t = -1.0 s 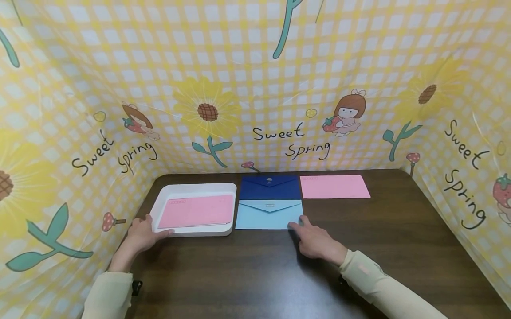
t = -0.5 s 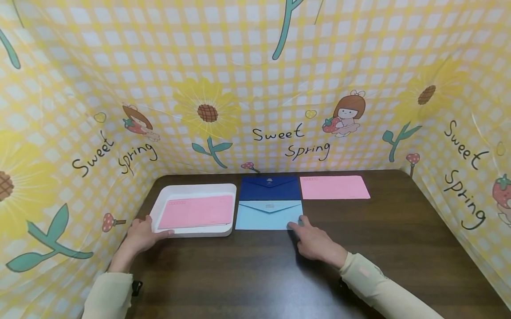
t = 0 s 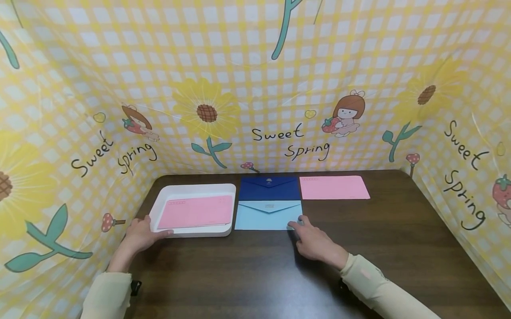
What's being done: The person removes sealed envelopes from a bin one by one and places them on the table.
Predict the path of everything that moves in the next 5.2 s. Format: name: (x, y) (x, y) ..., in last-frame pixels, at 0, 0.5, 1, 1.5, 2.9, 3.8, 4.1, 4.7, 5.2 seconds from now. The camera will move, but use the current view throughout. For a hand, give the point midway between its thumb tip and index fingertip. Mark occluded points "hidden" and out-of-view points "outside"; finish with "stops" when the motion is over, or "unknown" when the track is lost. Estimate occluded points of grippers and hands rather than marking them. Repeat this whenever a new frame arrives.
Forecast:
left hand: (151, 223) (151, 222) (148, 211) (148, 200) (160, 203) (163, 206) (164, 208) stops
right hand: (285, 231) (281, 230) (276, 220) (262, 207) (215, 198) (202, 208) (199, 214) (202, 205) (207, 204)

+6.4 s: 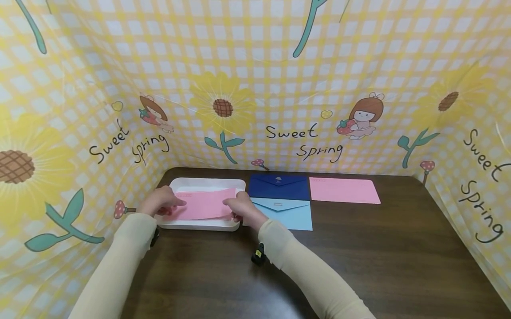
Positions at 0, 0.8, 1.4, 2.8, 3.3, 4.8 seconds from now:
bright pink envelope: (204, 204) (202, 207) (205, 202) (204, 198) (207, 197) (231, 197)
left hand: (174, 205) (171, 203) (167, 205) (161, 200) (163, 198) (185, 199)
right hand: (221, 199) (223, 209) (227, 206) (230, 202) (231, 201) (256, 200)

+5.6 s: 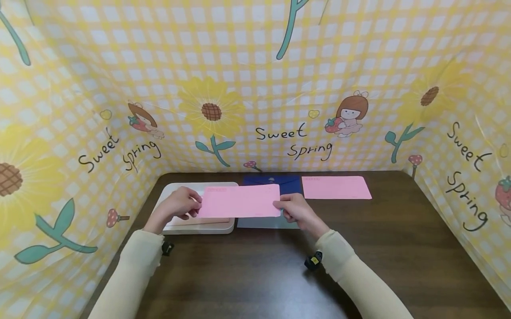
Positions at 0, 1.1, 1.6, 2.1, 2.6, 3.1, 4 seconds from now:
bright pink envelope: (240, 201) (261, 203) (269, 203) (280, 204) (289, 206) (303, 206) (325, 212)
left hand: (195, 205) (215, 208) (214, 207) (187, 208) (161, 215) (160, 220) (155, 220)
right hand: (266, 205) (285, 208) (291, 208) (302, 208) (311, 209) (325, 211) (348, 218)

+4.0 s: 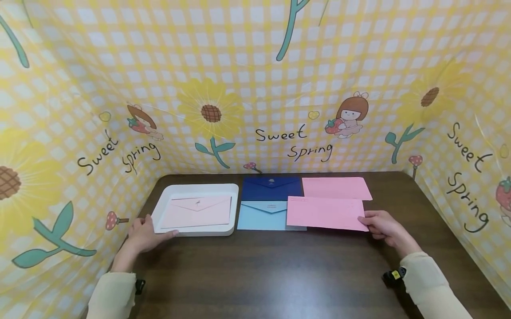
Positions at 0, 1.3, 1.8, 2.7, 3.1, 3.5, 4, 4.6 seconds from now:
bright pink envelope: (326, 214) (346, 216) (347, 218) (344, 221) (344, 221) (344, 219) stops
right hand: (349, 219) (368, 221) (367, 223) (359, 218) (336, 238) stops

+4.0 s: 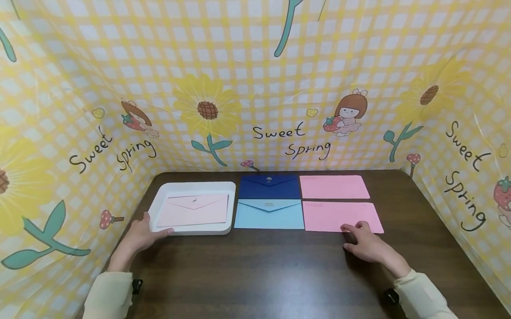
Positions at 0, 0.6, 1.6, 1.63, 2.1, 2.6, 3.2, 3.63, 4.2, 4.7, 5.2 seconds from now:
left hand: (151, 220) (151, 220) (151, 220) (151, 220) (150, 220) (152, 220) (152, 220) (143, 209) unknown
right hand: (332, 235) (332, 234) (332, 232) (332, 232) (333, 230) (332, 230) (324, 224) (316, 217) (294, 205) (267, 182) (230, 184)

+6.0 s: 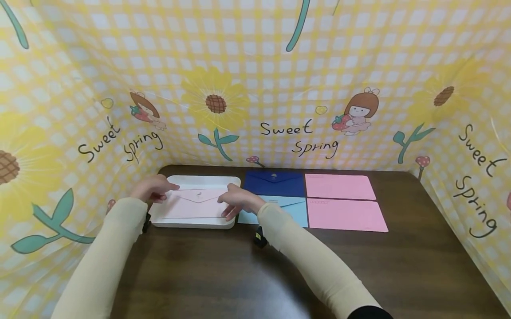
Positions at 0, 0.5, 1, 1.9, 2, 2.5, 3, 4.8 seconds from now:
right hand: (215, 194) (209, 204) (210, 205) (212, 203) (212, 203) (213, 203) (212, 203) (224, 196)

